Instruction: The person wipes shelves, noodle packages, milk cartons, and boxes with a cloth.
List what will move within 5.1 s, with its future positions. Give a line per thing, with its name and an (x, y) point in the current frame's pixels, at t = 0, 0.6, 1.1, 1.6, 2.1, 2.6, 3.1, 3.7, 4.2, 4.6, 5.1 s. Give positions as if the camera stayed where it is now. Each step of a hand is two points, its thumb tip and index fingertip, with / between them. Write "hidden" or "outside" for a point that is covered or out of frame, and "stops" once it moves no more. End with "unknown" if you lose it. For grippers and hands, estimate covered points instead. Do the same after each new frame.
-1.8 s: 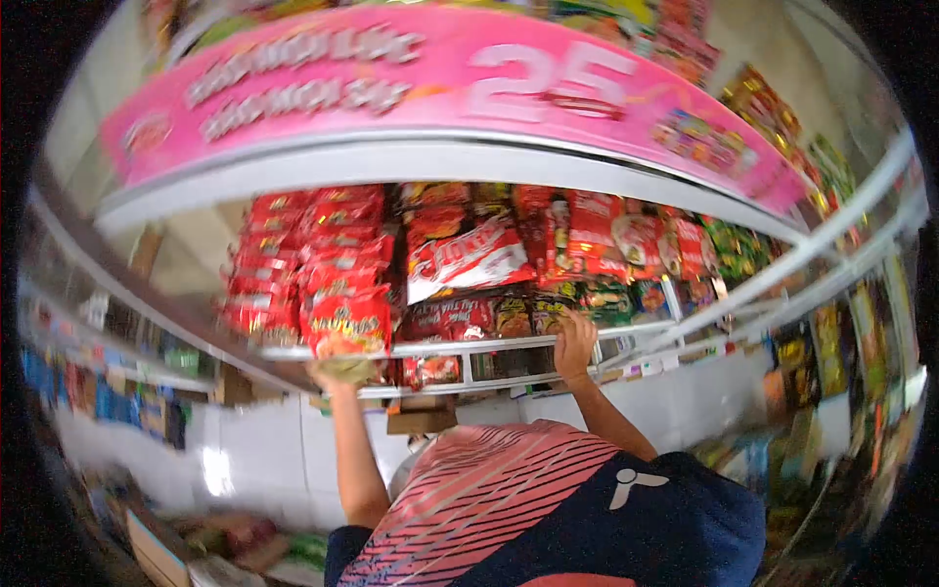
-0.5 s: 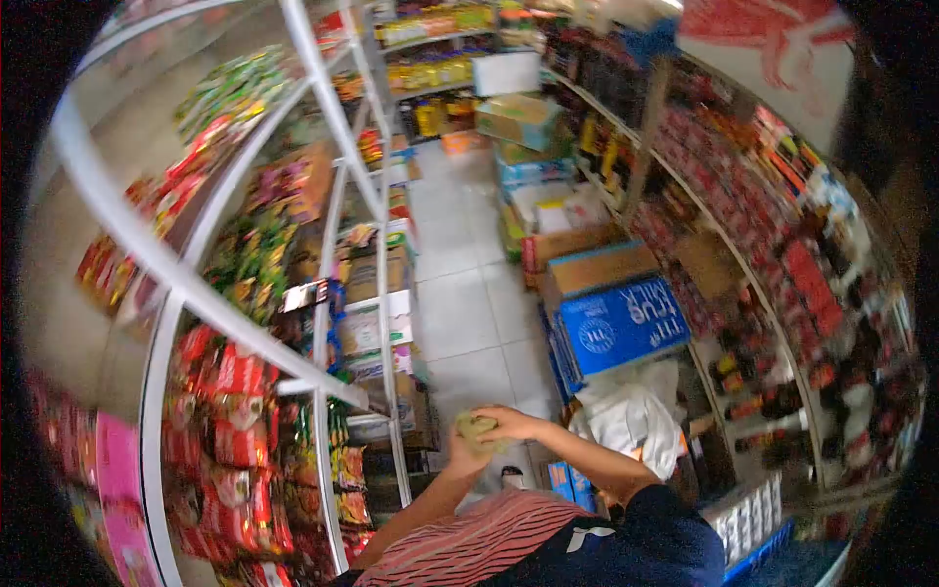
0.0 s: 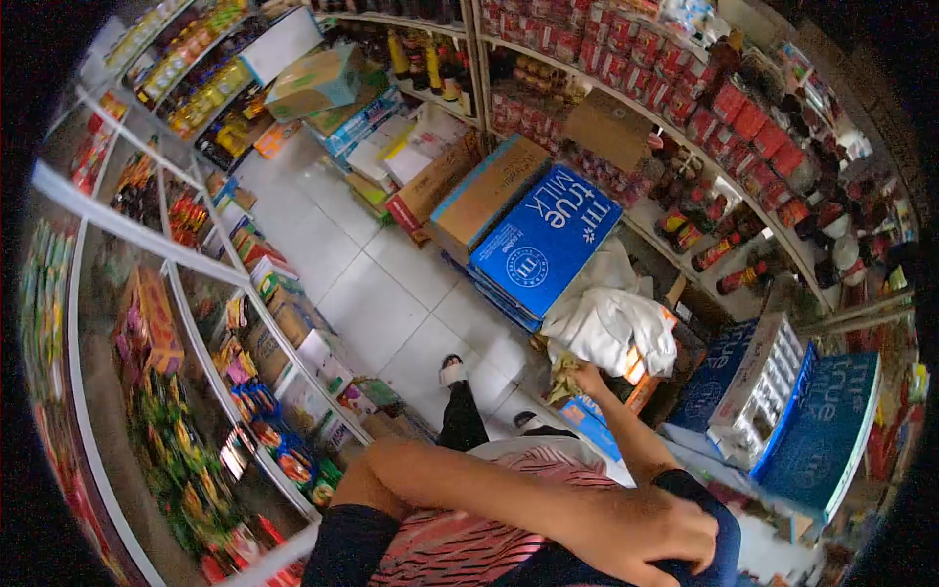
yellow-green cleaning cloth: (563, 373) (516, 308) (586, 213) (616, 203) (581, 184) (570, 203) (522, 202) (504, 240) (530, 226) (560, 266) (503, 245)
left hand: (675, 581)/(695, 554) (517, 292)/(517, 298) (511, 211)/(516, 199) (505, 211)/(514, 204) (501, 214)/(508, 210) (500, 216)/(507, 209) (501, 213)/(508, 206) (502, 214)/(509, 210) (501, 220)/(511, 210) (497, 230)/(514, 210) (493, 232)/(512, 209)
right hand: (562, 372)/(562, 367) (515, 311)/(526, 297) (574, 214)/(585, 206) (597, 199)/(609, 191) (573, 189)/(580, 181) (567, 213)/(571, 202) (526, 211)/(529, 199) (503, 252)/(510, 233) (520, 238)/(535, 220) (545, 271)/(560, 254) (502, 253)/(508, 238)

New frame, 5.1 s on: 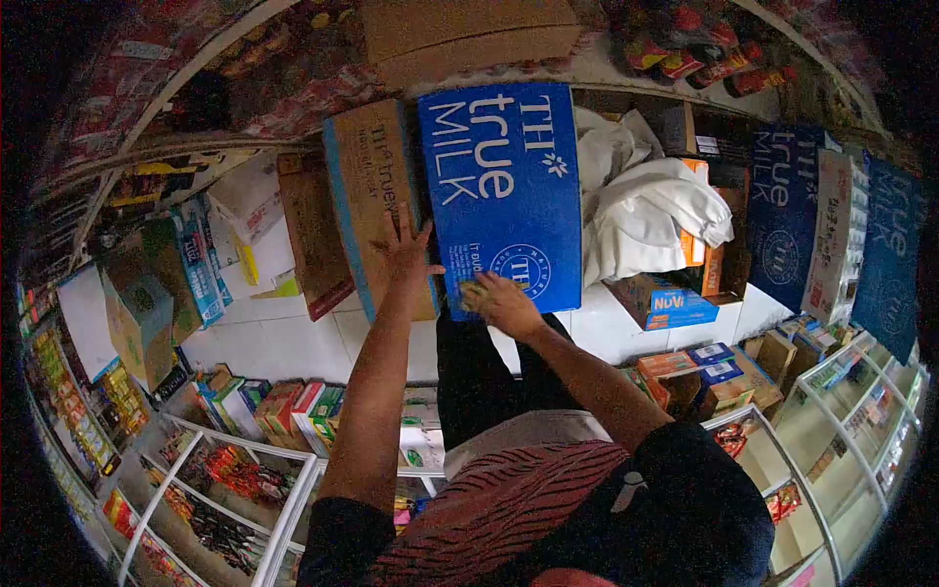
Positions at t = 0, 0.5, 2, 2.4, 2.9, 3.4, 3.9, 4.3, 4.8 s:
yellow-green cleaning cloth: (475, 295) (489, 132) (460, 206) (563, 214) (539, 283) (573, 267) (590, 221) (577, 177) (586, 208)
left hand: (442, 273)/(429, 221) (449, 273)/(431, 220) (442, 275)/(428, 221) (440, 275)/(425, 219) (439, 269)/(434, 210) (538, 213)/(483, 154) unknown
right hand: (484, 304)/(472, 280) (483, 160)/(487, 125) (465, 233)/(459, 197) (555, 235)/(560, 205) (543, 308)/(536, 283) (573, 269)/(572, 261) (589, 213)/(589, 212) (574, 167)/(572, 164) (576, 201)/(578, 188)

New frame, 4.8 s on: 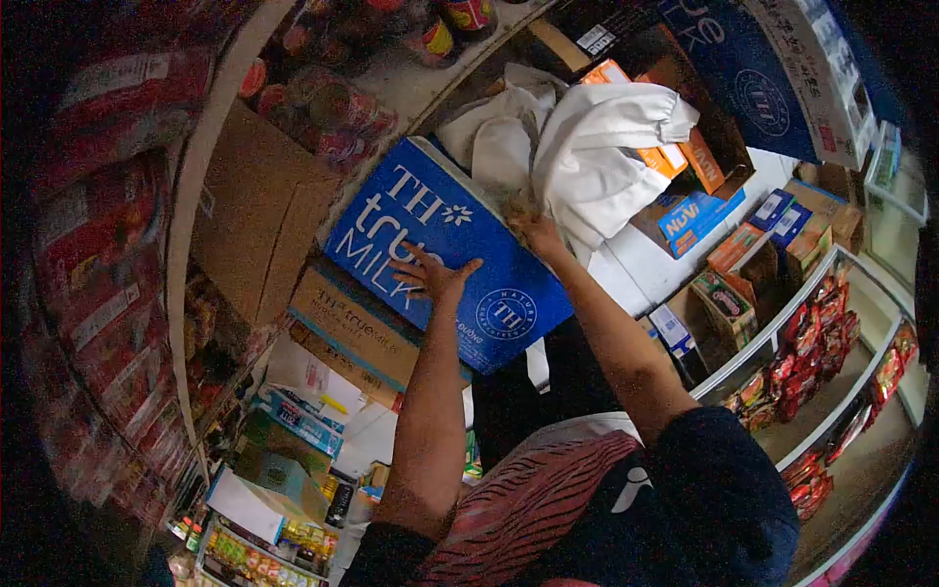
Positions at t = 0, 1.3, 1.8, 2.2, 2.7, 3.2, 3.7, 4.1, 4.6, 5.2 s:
yellow-green cleaning cloth: (521, 217) (524, 346) (492, 377) (424, 412) (411, 387) (426, 358) (423, 358) (420, 357) (417, 369) (413, 384)
left hand: (481, 264)/(400, 245) (470, 357)/(457, 338) (470, 409)/(458, 394) (431, 409)/(404, 400) (400, 385)/(397, 383) (417, 361)/(418, 346) (289, 310)/(291, 303) (399, 352)/(409, 340) (306, 321)/(308, 313) (403, 383)/(410, 367)
right hand: (504, 222)/(502, 202) (537, 326)/(526, 323) (493, 366)/(474, 365) (406, 406)/(412, 396) (397, 377)/(377, 362) (395, 376)/(377, 359) (398, 375)/(382, 353) stops

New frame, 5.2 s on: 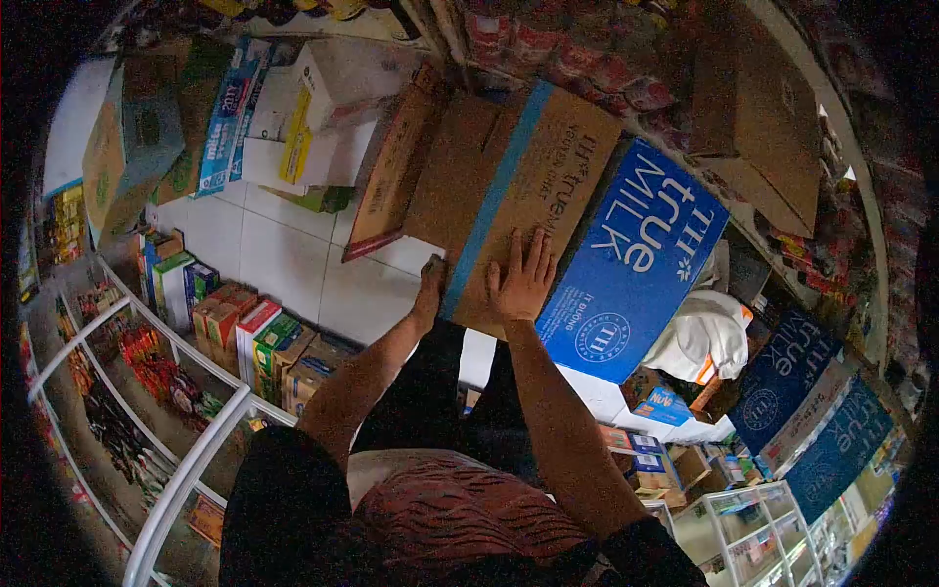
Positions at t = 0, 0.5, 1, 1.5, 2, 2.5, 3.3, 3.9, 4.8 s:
yellow-green cleaning cloth: (439, 269) (526, 111) (449, 294) (449, 338) (411, 382) (199, 420) (88, 257) (90, 205) (94, 189)
left hand: (442, 258)/(453, 252) (544, 134)/(514, 96) (463, 299)/(442, 280) (459, 338)/(447, 320) (355, 361)/(394, 342) (190, 422)/(176, 406) (92, 307)/(96, 299) (71, 245)/(77, 244) (88, 155)/(86, 134)
right hand: (496, 261)/(519, 231) (497, 264)/(519, 233) (496, 263)/(518, 233) (490, 265)/(513, 235) (373, 353)/(376, 353) (182, 408)/(193, 410) (95, 262)/(84, 252) (95, 212)/(87, 196) (96, 197)/(92, 177)

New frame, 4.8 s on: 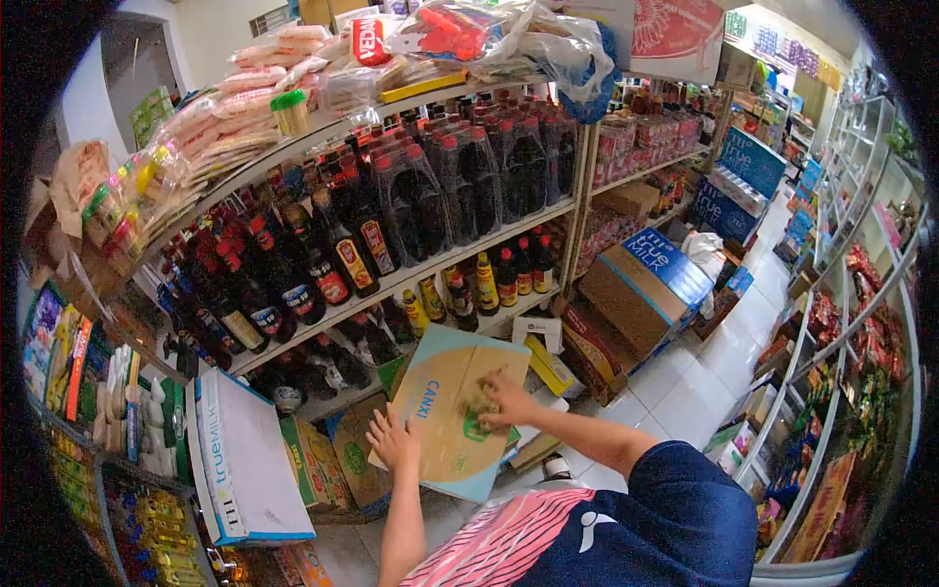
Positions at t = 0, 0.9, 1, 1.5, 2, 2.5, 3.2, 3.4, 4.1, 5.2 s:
yellow-green cleaning cloth: (486, 402) (462, 399) (454, 451) (466, 392) (502, 337) (453, 514) (489, 375) (451, 461) (468, 423) (533, 386)
right hand: (484, 418)/(479, 391) (463, 410)/(461, 390) (453, 450)/(453, 437) (463, 410)/(463, 387) (501, 357)/(498, 342) (457, 514)/(447, 500) (485, 385)/(487, 369) (456, 474)/(447, 452) (467, 431)/(466, 412) (530, 379)/(527, 383)

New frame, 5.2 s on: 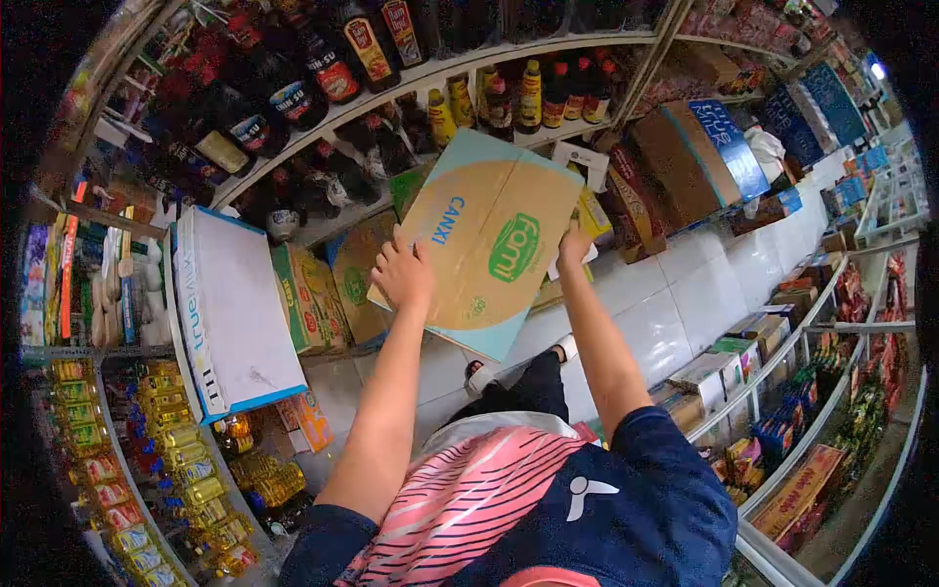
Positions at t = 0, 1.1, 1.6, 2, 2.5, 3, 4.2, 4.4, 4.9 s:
yellow-green cleaning cloth: (575, 225) (411, 360) (386, 308) hidden hidden hidden hidden hidden (383, 320)
left hand: (417, 243)/(393, 226) (423, 364)/(394, 343) (379, 303)/(380, 310) (406, 318)/(404, 319) (407, 328)/(419, 310) (381, 312)/(392, 294) (367, 285)/(377, 274) (403, 307)/(412, 294) (372, 307)/(375, 305)
right hand: (574, 216)/(568, 220) (422, 326)/(414, 327) (421, 279)/(417, 239) (422, 280)/(417, 240) (425, 281)/(421, 242) (429, 273)/(425, 233) (427, 272)/(424, 233) (427, 273)/(424, 234) (424, 280)/(418, 241)

